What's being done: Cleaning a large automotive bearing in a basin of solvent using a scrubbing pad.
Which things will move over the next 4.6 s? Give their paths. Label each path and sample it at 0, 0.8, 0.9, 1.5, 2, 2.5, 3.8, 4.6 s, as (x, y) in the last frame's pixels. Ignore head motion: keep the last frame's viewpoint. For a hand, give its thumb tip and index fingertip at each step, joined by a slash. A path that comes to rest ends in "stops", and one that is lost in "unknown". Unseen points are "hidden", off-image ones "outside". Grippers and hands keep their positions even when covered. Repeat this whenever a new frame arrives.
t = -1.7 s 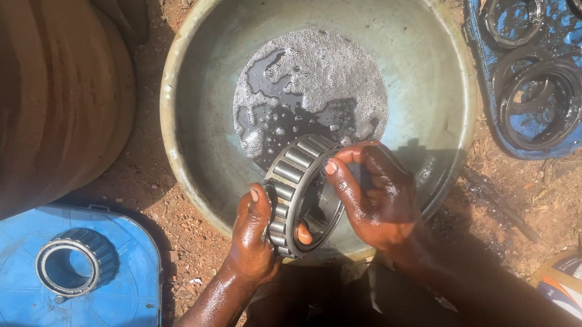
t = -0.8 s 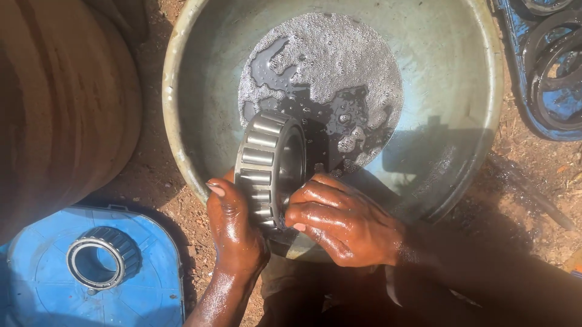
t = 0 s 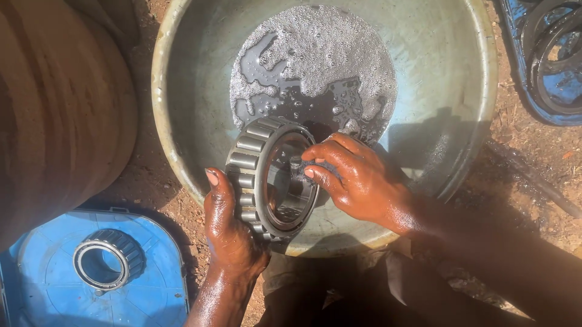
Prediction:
large tapered roller bearing: (274, 179) (280, 181) (281, 182) (287, 186) (295, 191) (274, 181) (272, 183) (268, 180)
dark scrubbing pad: (326, 169) (342, 168) (342, 167) hidden hidden hidden hidden hidden
left hand: (207, 173)/(254, 163) (221, 168)/(269, 162) (224, 169)/(271, 164) (236, 171)/(279, 176) (247, 171)/(285, 175) (222, 171)/(264, 173) (220, 164)/(260, 160) (214, 165)/(256, 163)
right hand: (309, 176)/(308, 159) (321, 162)/(322, 149) (321, 163)/(323, 150) (321, 161)/(316, 145) (324, 163)/(306, 150) (339, 165)/(310, 143) (315, 213)/(311, 208) (307, 224)/(291, 218)

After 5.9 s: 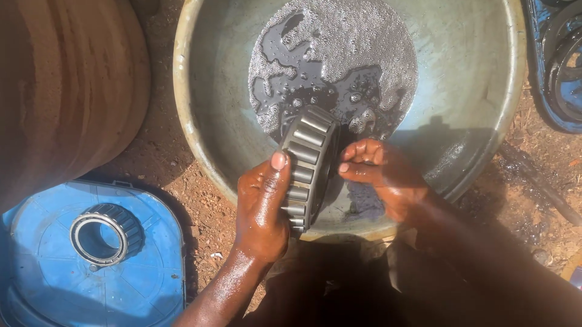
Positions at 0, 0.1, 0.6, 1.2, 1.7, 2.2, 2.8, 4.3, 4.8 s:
large tapered roller bearing: (307, 169) (300, 172) (295, 185) (291, 205) (309, 186) (286, 180) (218, 166) (282, 160) (310, 162)
dark scrubbing pad: (364, 197) (375, 194) (371, 188) (367, 182) (332, 169) (321, 157) (341, 173) (329, 160) (298, 144)
left hand: (283, 158)/(303, 185) (270, 157)/(303, 172) (269, 165)/(300, 177) (264, 187)/(269, 199) (295, 167)/(313, 176) (276, 271)/(256, 209) (167, 229)/(175, 195) (228, 173)/(260, 161) (261, 174)/(304, 167)
right hand: (351, 177)/(350, 161) (367, 173)/(358, 160) (358, 184)/(361, 148) (386, 194)/(374, 153) (351, 184)/(341, 154) (331, 156)/(322, 118) (362, 127)/(343, 129) (337, 152)/(322, 135) (269, 160)/(285, 118)

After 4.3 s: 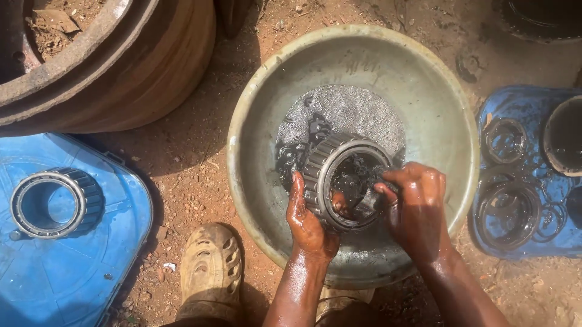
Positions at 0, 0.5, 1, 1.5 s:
large tapered roller bearing: (348, 183) (367, 191) (369, 196) (371, 194)
dark scrubbing pad: (376, 194) (400, 174) (442, 200) (478, 206)
left hand: (293, 176)/(329, 177) (328, 186)/(354, 193) (340, 197)/(379, 198) (414, 239)/(397, 199)
right hand: (381, 192)/(382, 177) (374, 177)/(394, 157) (473, 195)/(456, 183) (484, 195)/(462, 190)

